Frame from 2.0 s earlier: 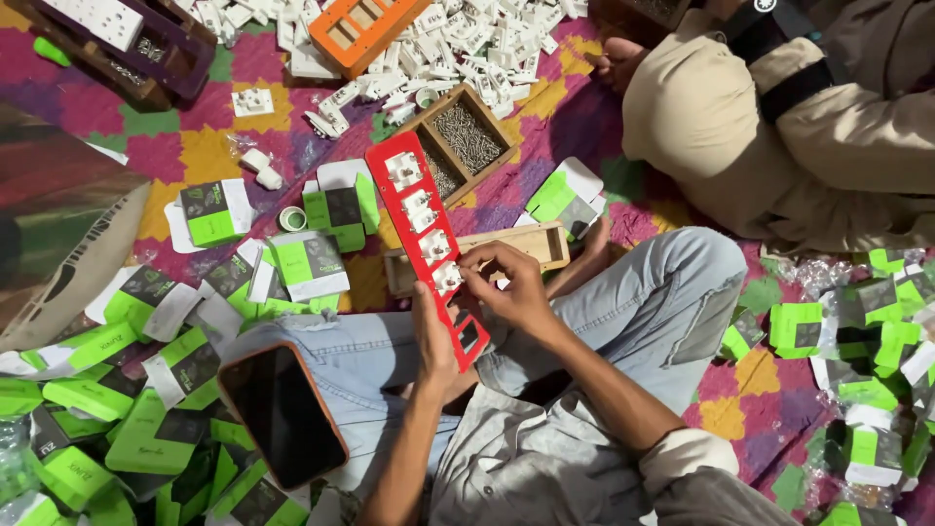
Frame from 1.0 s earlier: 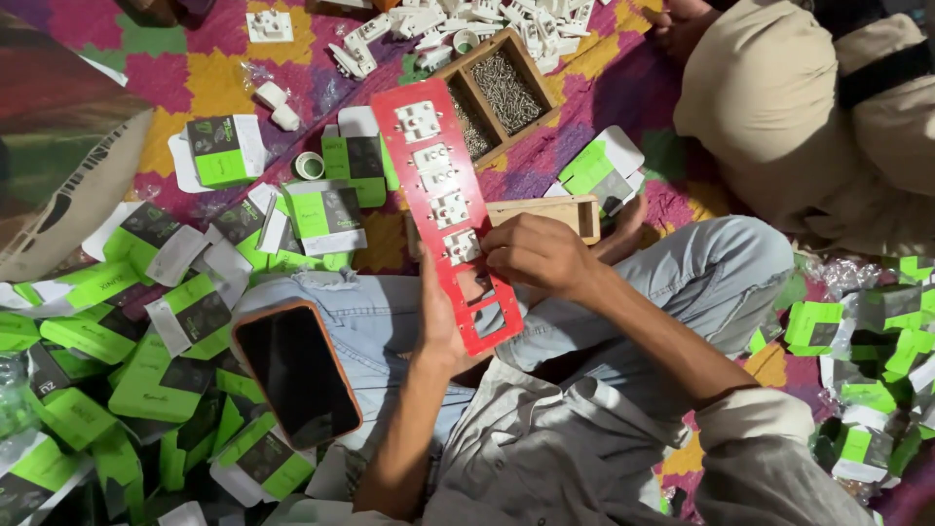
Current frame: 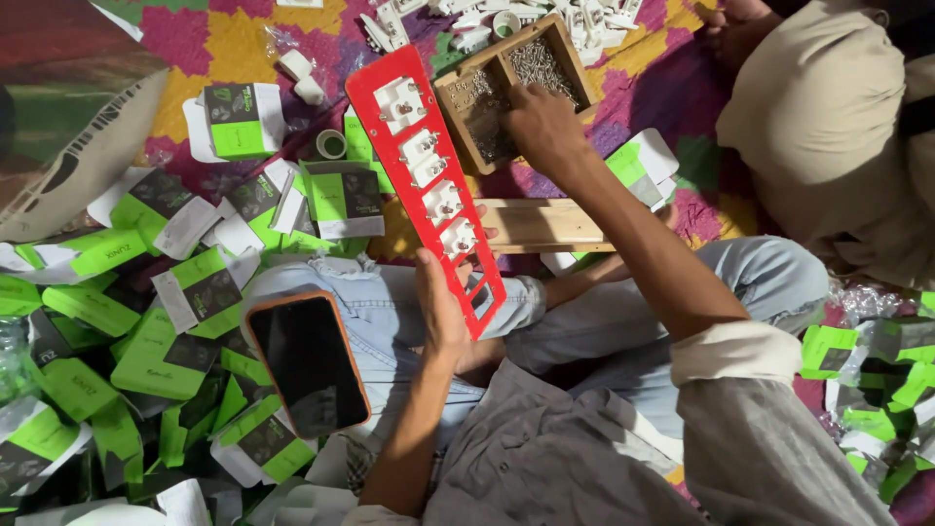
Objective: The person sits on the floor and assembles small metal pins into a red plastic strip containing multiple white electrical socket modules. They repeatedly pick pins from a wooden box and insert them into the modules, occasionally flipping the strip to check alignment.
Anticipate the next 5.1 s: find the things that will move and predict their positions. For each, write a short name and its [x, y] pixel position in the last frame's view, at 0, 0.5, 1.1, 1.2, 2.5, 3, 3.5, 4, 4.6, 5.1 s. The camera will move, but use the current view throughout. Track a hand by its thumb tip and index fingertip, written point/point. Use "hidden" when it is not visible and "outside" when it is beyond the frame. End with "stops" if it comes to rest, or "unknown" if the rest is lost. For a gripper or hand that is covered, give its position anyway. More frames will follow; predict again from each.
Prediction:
red plastic strip with white socket modules: [430, 190] [418, 181] [415, 176] [413, 173] [463, 179] stops
left hand: [417, 249]/[459, 209] [404, 236]/[450, 198] [397, 224]/[443, 187] [395, 221]/[441, 186] [432, 220]/[490, 207] [431, 218]/[498, 205] [427, 216]/[496, 204] [427, 221]/[493, 209] [428, 219]/[496, 211] [431, 225]/[491, 218]
right hand: [521, 129]/[512, 127] [516, 110]/[518, 121] [501, 121]/[497, 115] [502, 119]/[497, 110] [504, 224]/[502, 211] [503, 239]/[509, 218] [500, 241]/[501, 220] [504, 231]/[501, 216] stops

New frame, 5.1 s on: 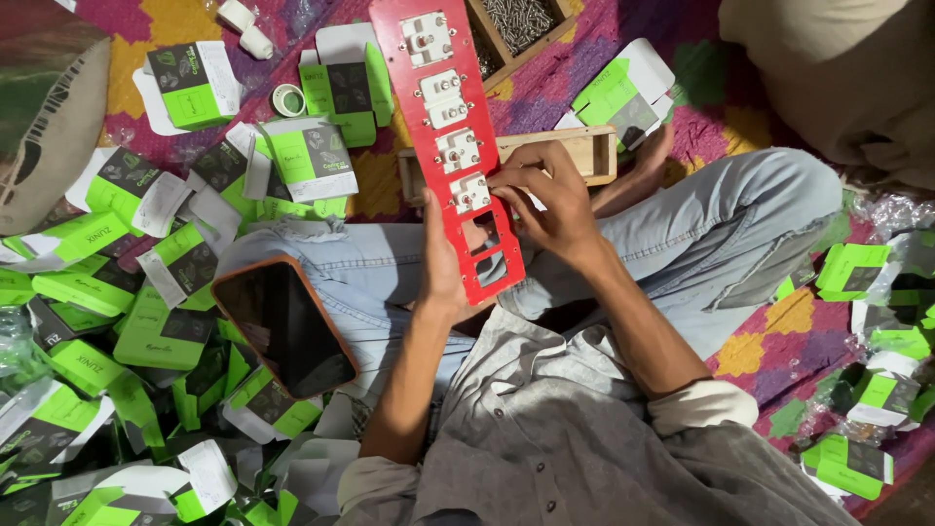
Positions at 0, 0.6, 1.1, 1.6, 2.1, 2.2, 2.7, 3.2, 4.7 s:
red plastic strip with white socket modules: [450, 146] [441, 146] [376, 140] [382, 151] [393, 150] [395, 147] [399, 145] [411, 144] [433, 145]
left hand: [421, 193]/[487, 179] [413, 192]/[485, 169] [362, 199]/[423, 149] [366, 212]/[430, 164] [375, 204]/[438, 159] [377, 202]/[438, 158] [381, 195]/[441, 152] [391, 191]/[455, 154] [408, 196]/[464, 165]
right hand: [497, 192]/[496, 177] [491, 191]/[493, 180] [470, 51]/[460, 30] [491, 89]/[490, 90] [484, 106]/[470, 87] [482, 104]/[468, 87] [473, 92]/[447, 74] [507, 82]/[515, 75] [490, 182]/[486, 170]

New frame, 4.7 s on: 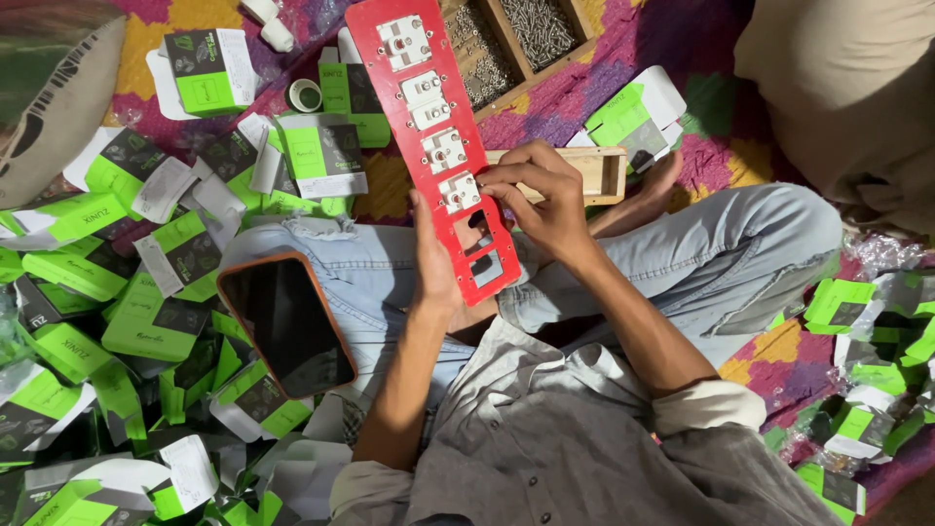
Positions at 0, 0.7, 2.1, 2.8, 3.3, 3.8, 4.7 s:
right hand: [490, 186]/[487, 173] [484, 207]/[487, 184] [493, 199]/[483, 180] [482, 188]/[486, 180] [483, 193]/[482, 176] [488, 192]/[485, 175] [495, 188]/[492, 182]

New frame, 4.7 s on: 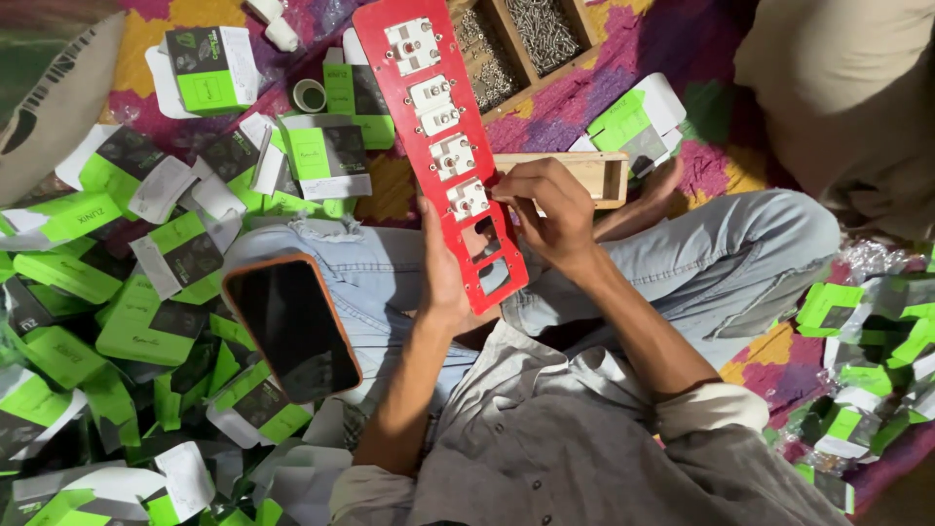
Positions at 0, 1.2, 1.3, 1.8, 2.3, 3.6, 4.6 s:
right hand: [503, 192]/[501, 185] [499, 198]/[497, 184] [499, 195]/[498, 182] [498, 197]/[500, 183] [496, 199]/[499, 183] [496, 208]/[500, 186] [504, 54]/[500, 38]

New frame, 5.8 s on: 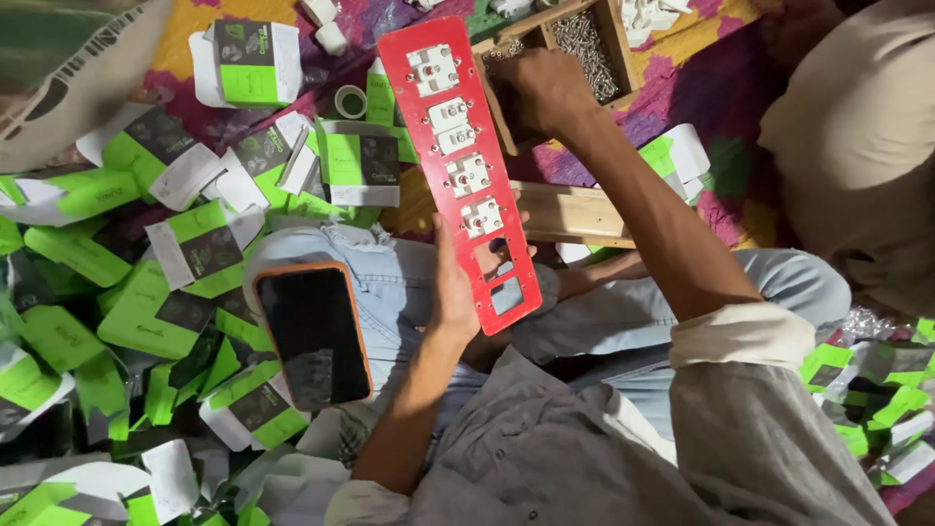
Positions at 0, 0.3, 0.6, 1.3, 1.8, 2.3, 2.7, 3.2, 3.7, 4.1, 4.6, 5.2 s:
right hand: [512, 102]/[501, 85] [515, 109]/[501, 88] [514, 119]/[501, 110] [522, 115]/[522, 104] [537, 192]/[531, 182] [517, 217]/[515, 204] [518, 217]/[521, 204] [519, 222]/[522, 209] [517, 220]/[521, 207] [512, 234]/[520, 214] [511, 244]/[514, 210] [521, 224]/[525, 210]

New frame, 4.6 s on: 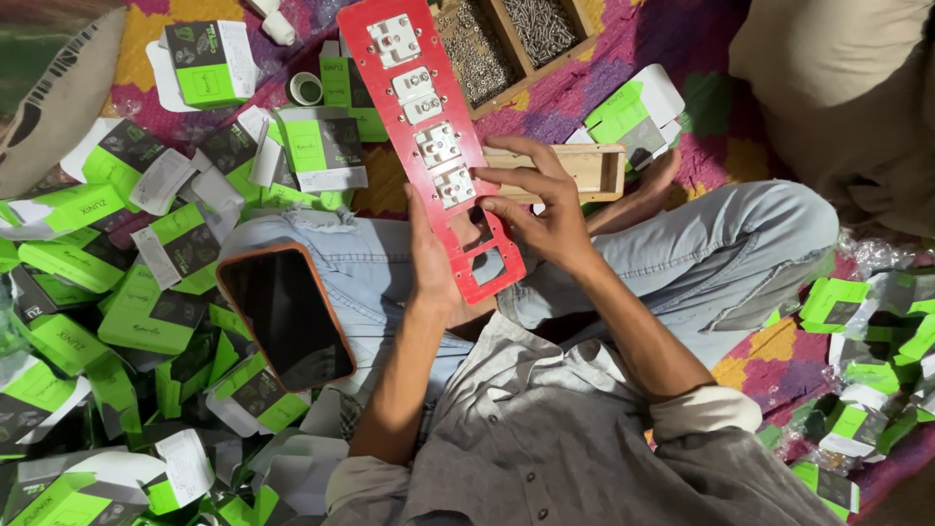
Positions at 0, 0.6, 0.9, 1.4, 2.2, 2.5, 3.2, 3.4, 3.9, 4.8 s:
red plastic strip with white socket modules: [432, 145] [439, 141] [441, 140] [440, 139] [441, 141] [444, 142] [463, 146] [470, 149] [467, 149] [444, 147]
left hand: [405, 187]/[461, 154] [416, 191]/[479, 170] [418, 192]/[476, 174] [416, 188]/[479, 169] [411, 189]/[474, 163] [419, 186]/[482, 161] [426, 204]/[499, 192] [435, 207]/[502, 194] [429, 200]/[501, 193] [402, 195]/[492, 189]
right hand: [485, 209]/[482, 174] [490, 187]/[490, 172] [489, 187]/[492, 174] [492, 187]/[492, 172] [517, 158]/[521, 151] [504, 75]/[504, 63] [513, 207]/[507, 179] [515, 208]/[510, 187] [512, 206]/[501, 203] [552, 188]/[558, 171]

